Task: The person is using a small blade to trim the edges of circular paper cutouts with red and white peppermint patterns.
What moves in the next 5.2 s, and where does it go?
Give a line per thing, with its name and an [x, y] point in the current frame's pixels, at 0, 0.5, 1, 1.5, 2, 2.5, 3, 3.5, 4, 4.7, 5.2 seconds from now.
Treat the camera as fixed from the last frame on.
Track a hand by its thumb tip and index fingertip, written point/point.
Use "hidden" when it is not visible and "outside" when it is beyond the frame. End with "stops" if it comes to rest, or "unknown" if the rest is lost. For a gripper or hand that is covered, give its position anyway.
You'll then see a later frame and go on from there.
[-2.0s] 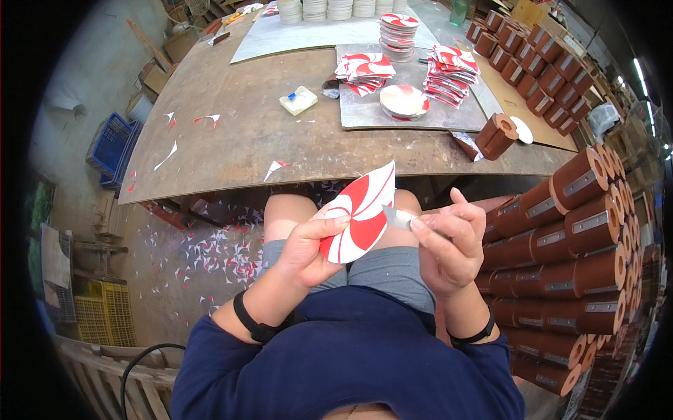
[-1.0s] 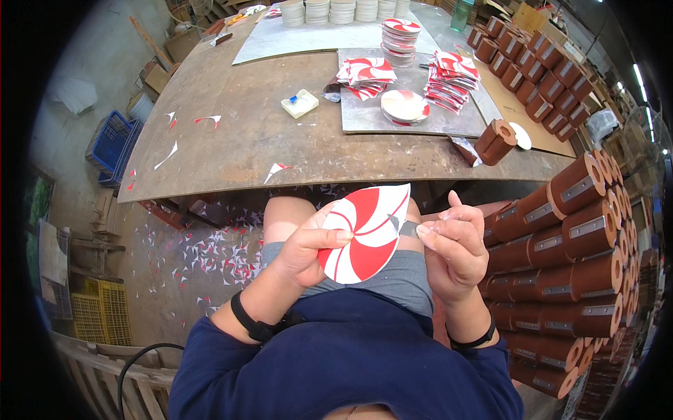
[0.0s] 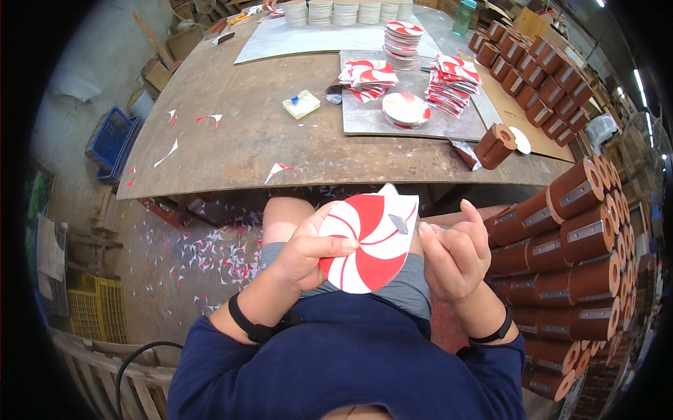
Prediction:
red and white peppermint paper disc: [362, 244] [366, 264] [372, 280] [369, 237] [364, 228] [340, 215] [340, 218] [343, 227] [343, 231] [344, 241] [345, 245]
small metal blade: [408, 229] [407, 239] [404, 237] [444, 218] [429, 231] [421, 227] [422, 219] [384, 233] [385, 232] [397, 221] [394, 239]
left hand: [351, 245]/[363, 207] [355, 267]/[371, 225] [361, 286]/[374, 249] [362, 244]/[361, 211] [362, 236]/[355, 210] [330, 202]/[344, 178] [336, 205]/[350, 177] [331, 217]/[355, 184] [341, 217]/[359, 184] [339, 226]/[360, 189] [342, 231]/[364, 194]
right hand: [428, 241]/[426, 225] [427, 256]/[423, 238] [421, 244]/[418, 234] [442, 231]/[450, 220] [439, 231]/[428, 226] [427, 237]/[422, 228] [428, 235]/[435, 222] [401, 253]/[392, 238] [405, 249]/[398, 237] [414, 247]/[410, 228] [416, 270]/[407, 243]

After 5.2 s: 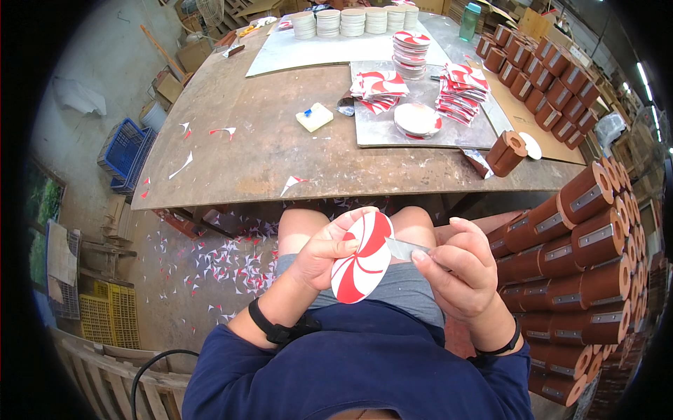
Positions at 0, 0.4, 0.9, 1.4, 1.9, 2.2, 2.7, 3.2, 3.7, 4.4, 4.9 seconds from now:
red and white peppermint paper disc: [361, 257] [362, 254] [362, 253] [363, 251] [362, 256] [363, 256] [363, 263] [364, 266] [377, 228] [371, 201] [364, 206]
small metal blade: [408, 251] [403, 264] [404, 261] [405, 259] [427, 233] [404, 260] [415, 248] [426, 234] [443, 225] [438, 235] [432, 229]
left hand: [357, 243]/[379, 206] [355, 240]/[375, 208] [356, 237]/[378, 209] [356, 240]/[381, 210] [358, 243]/[381, 209] [358, 244]/[380, 206] [359, 250]/[383, 210] [359, 254]/[380, 211] [365, 227]/[353, 191] [346, 216]/[351, 202] [346, 216]/[359, 196]
right hand: [430, 280]/[421, 255] [424, 289]/[415, 269] [422, 287]/[415, 267] [422, 286]/[415, 266] [441, 259]/[437, 244] [429, 278]/[419, 261] [433, 267]/[428, 253] [441, 250]/[440, 242] [446, 234]/[445, 233] [440, 240]/[436, 242] [433, 243]/[435, 236]

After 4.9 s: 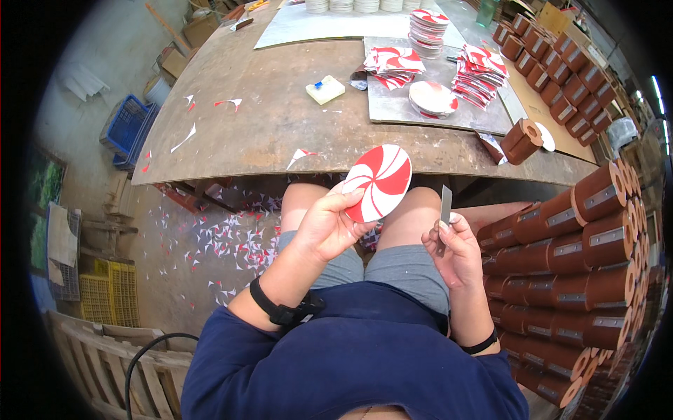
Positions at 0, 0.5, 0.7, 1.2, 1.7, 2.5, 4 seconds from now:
red and white peppermint paper disc: [376, 183] [376, 186] [379, 186] [385, 195] [381, 193] [378, 195] [378, 198]
small metal blade: [445, 212] [447, 195] [461, 179] [449, 168] [455, 169] [408, 202] [414, 212]
left hand: [357, 192]/[371, 172] [360, 196]/[369, 169] [365, 195]/[361, 170] [375, 200]/[365, 172] [368, 199]/[370, 181] stops
right hand: [445, 227]/[448, 220] [449, 214]/[455, 202] [453, 199]/[460, 182] [432, 186]/[439, 168] [446, 189]/[445, 168] [422, 223]/[419, 204] [426, 229]/[422, 213]

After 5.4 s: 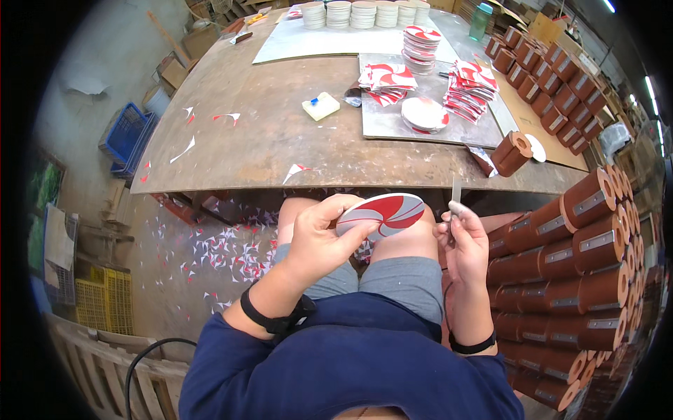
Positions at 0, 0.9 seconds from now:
red and white peppermint paper disc: [381, 216] [367, 213]
small metal blade: [455, 199] [438, 209]
left hand: [374, 230]/[370, 208] [358, 188]/[374, 171]
right hand: [456, 221]/[456, 200] [422, 229]/[424, 208]

